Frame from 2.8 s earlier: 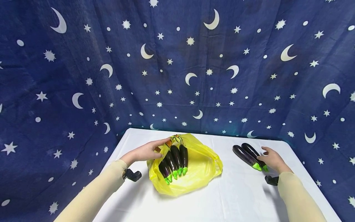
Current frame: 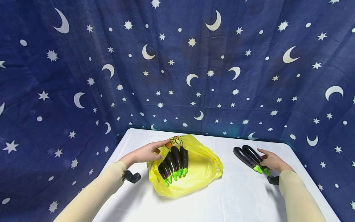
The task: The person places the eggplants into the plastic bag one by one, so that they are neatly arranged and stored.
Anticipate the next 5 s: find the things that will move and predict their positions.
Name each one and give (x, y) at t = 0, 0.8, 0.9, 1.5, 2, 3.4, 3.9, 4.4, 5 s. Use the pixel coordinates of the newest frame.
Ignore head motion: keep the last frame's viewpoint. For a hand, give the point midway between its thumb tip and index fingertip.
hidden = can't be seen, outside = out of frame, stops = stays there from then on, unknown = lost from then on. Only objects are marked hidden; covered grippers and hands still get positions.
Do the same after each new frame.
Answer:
dark purple eggplant with green stem: (254, 156) (254, 157) (253, 156) (256, 155) (257, 153) (226, 150) (218, 158) (211, 164) (200, 165)
left hand: (167, 149) (168, 150) (168, 150) (168, 150) (168, 150) (167, 143) (171, 143) (174, 141) (178, 142)
right hand: (262, 158) (261, 159) (261, 159) (264, 158) (264, 155) (232, 153) (224, 160) (217, 167) (204, 166)

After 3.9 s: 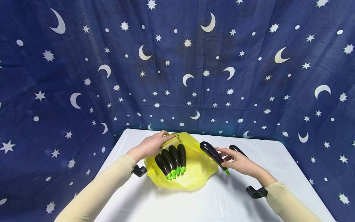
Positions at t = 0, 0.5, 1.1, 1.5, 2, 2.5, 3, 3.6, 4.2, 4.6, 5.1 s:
dark purple eggplant with green stem: (214, 155) (207, 162) (197, 163) (192, 160) (191, 157) stops
left hand: (169, 142) (171, 140) (175, 141) stops
right hand: (220, 158) (213, 165) (201, 164) (196, 162) (194, 159) (194, 158) (193, 157) (192, 157) (193, 160) (197, 161) (207, 161)

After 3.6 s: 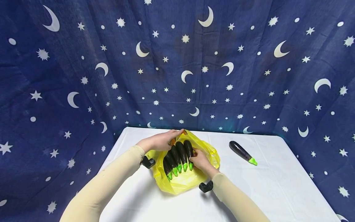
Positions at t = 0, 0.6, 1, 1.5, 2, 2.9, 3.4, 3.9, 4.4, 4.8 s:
right hand: (192, 154) (193, 157) (197, 159) (207, 158) (219, 156) (241, 149) (248, 149) (249, 151) (250, 152) (249, 153)

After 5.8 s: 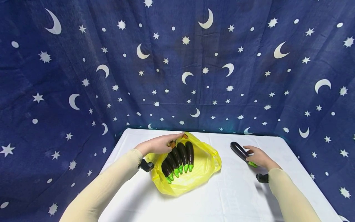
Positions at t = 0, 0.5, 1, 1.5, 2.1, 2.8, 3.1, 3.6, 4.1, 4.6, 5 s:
dark purple eggplant with green stem: (242, 154) (243, 154) (241, 153) (239, 149) (230, 148) (216, 160) (206, 163) (199, 158) (200, 156) (197, 155) (196, 154)
right hand: (248, 154) (247, 154) (246, 153) (243, 149) (235, 150) (221, 161) (211, 163) (204, 159) (205, 157) (201, 155) (201, 155)

